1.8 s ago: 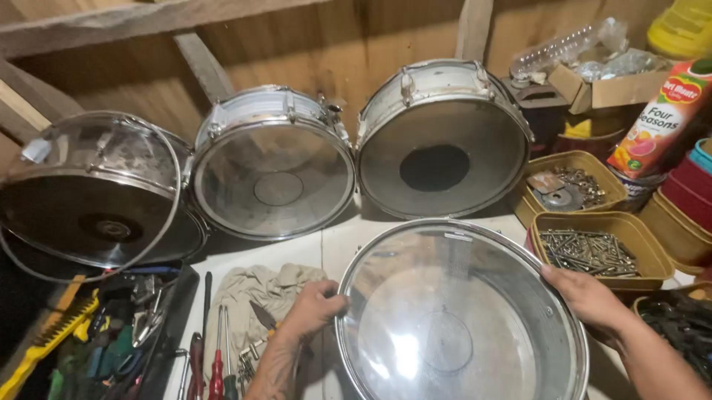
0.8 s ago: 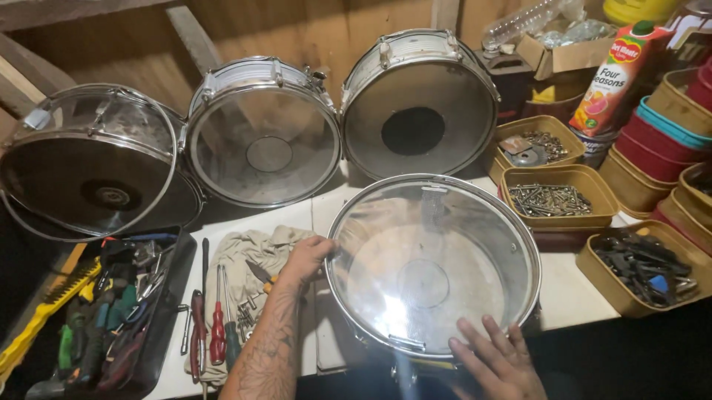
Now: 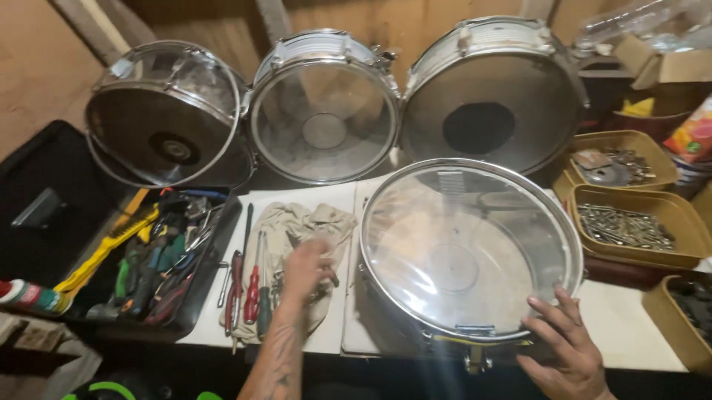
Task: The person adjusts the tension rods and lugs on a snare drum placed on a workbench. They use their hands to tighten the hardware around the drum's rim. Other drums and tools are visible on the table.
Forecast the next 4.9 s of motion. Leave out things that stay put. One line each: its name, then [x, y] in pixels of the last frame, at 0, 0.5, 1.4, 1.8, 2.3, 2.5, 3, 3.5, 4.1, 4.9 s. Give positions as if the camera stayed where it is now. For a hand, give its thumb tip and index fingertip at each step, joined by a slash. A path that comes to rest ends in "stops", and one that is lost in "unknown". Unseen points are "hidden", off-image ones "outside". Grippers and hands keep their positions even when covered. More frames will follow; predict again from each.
metal tension rod: hidden [275, 287] [269, 261] [349, 258] [359, 264] [359, 265] [358, 265] [358, 262] [357, 263] [356, 267]
left hand: [321, 244]/[323, 243] [278, 295]/[279, 288] [278, 269]/[267, 253] [352, 265]/[348, 253] [361, 270]/[360, 256] [360, 270]/[361, 260] [359, 267]/[363, 260] [361, 265]/[364, 256] [359, 266]/[362, 257] [357, 284]/[357, 254]
right hand: [515, 352]/[528, 320] [508, 347]/[524, 318] [536, 332]/[523, 318] [519, 343]/[520, 321] [503, 359]/[524, 320] [502, 358]/[524, 321] [501, 359]/[523, 321] [501, 361]/[523, 321] [502, 359]/[522, 322] [529, 327]/[520, 317]

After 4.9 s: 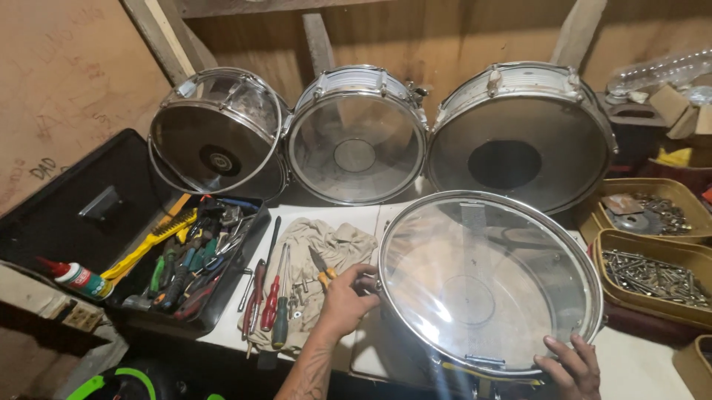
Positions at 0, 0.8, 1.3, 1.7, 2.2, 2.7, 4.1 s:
left hand: [376, 302]/[378, 273] [374, 297]/[377, 269] [377, 297]/[375, 273] [373, 296]/[375, 274] [368, 299]/[363, 267] [373, 298]/[374, 268] [372, 296]/[374, 272]
right hand: [548, 369]/[539, 358] [552, 371]/[537, 357] [553, 369]/[538, 353] [552, 369]/[539, 355] [547, 371]/[537, 356] [534, 372]/[537, 357] [515, 398]/[538, 358]

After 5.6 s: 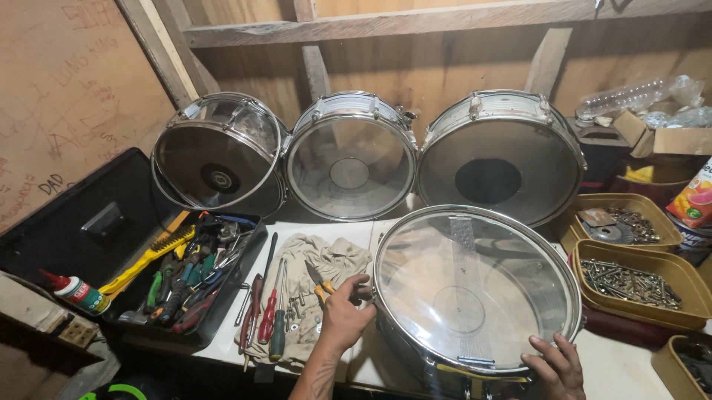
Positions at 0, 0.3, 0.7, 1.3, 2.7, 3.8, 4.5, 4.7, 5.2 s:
right hand: [514, 381]/[525, 358] [506, 394]/[525, 357] [507, 388]/[525, 359] [515, 381]/[525, 358] [536, 370]/[524, 357] [530, 370]/[525, 357] [538, 369]/[523, 357] stops

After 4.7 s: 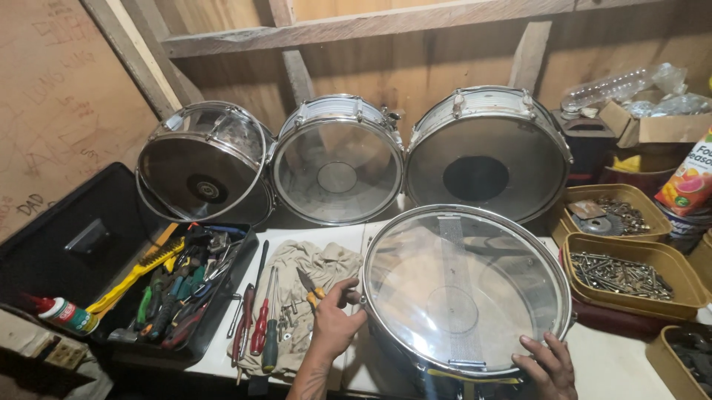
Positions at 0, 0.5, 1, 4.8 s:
right hand: [530, 367]/[515, 358] [531, 368]/[514, 357] outside/[516, 359] [549, 270]/[567, 280]

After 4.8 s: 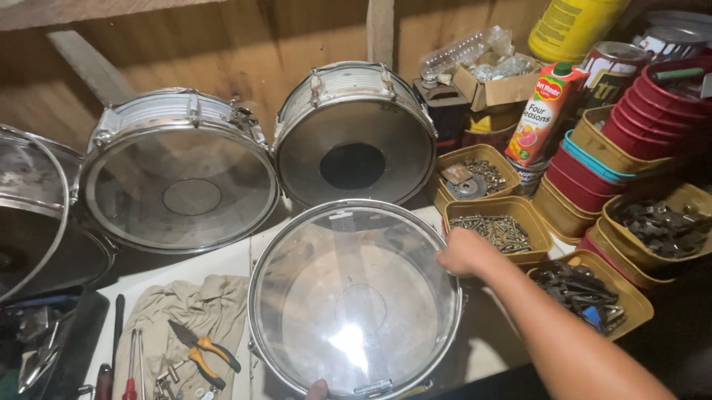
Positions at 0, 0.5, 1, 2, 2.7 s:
right hand: [436, 257]/[453, 262] [413, 226]/[423, 221] [410, 229]/[414, 229] [382, 219]/[394, 219] [385, 228]/[400, 230]

